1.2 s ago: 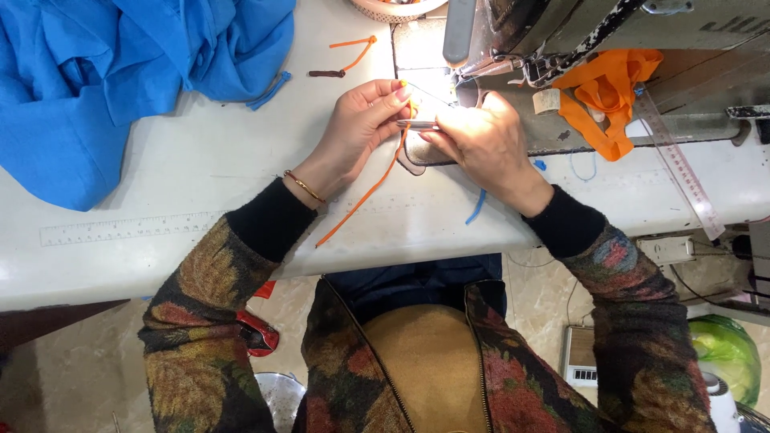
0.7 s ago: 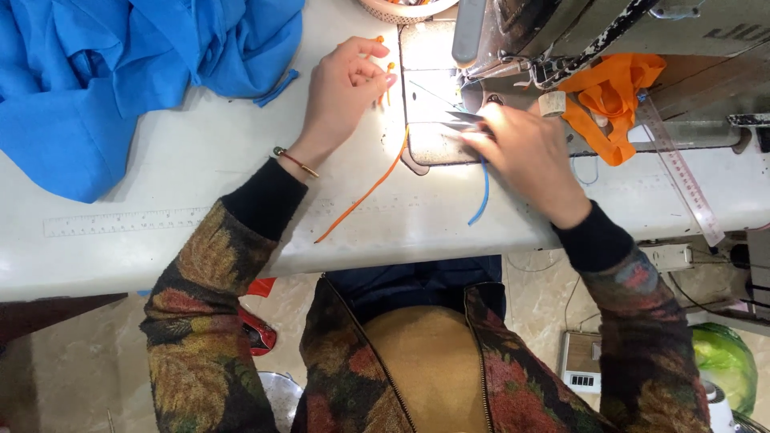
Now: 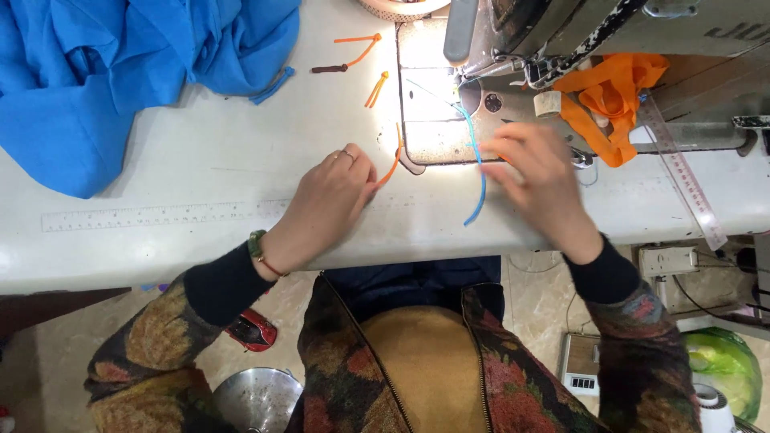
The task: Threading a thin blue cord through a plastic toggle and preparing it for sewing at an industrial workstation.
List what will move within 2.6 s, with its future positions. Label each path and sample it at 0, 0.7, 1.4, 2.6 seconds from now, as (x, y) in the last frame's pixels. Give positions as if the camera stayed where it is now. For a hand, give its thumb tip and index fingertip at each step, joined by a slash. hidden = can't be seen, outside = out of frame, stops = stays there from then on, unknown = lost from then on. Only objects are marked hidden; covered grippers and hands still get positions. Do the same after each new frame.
long orange cord: (384, 180) (460, 130) (438, 126) (444, 126)
left hand: (376, 184)/(366, 189) (441, 144)/(448, 146) (438, 127)/(442, 129) (440, 128)/(436, 137)
right hand: (481, 167)/(482, 148) (486, 118)/(486, 119) (442, 137)/(444, 129) (455, 135)/(452, 131)

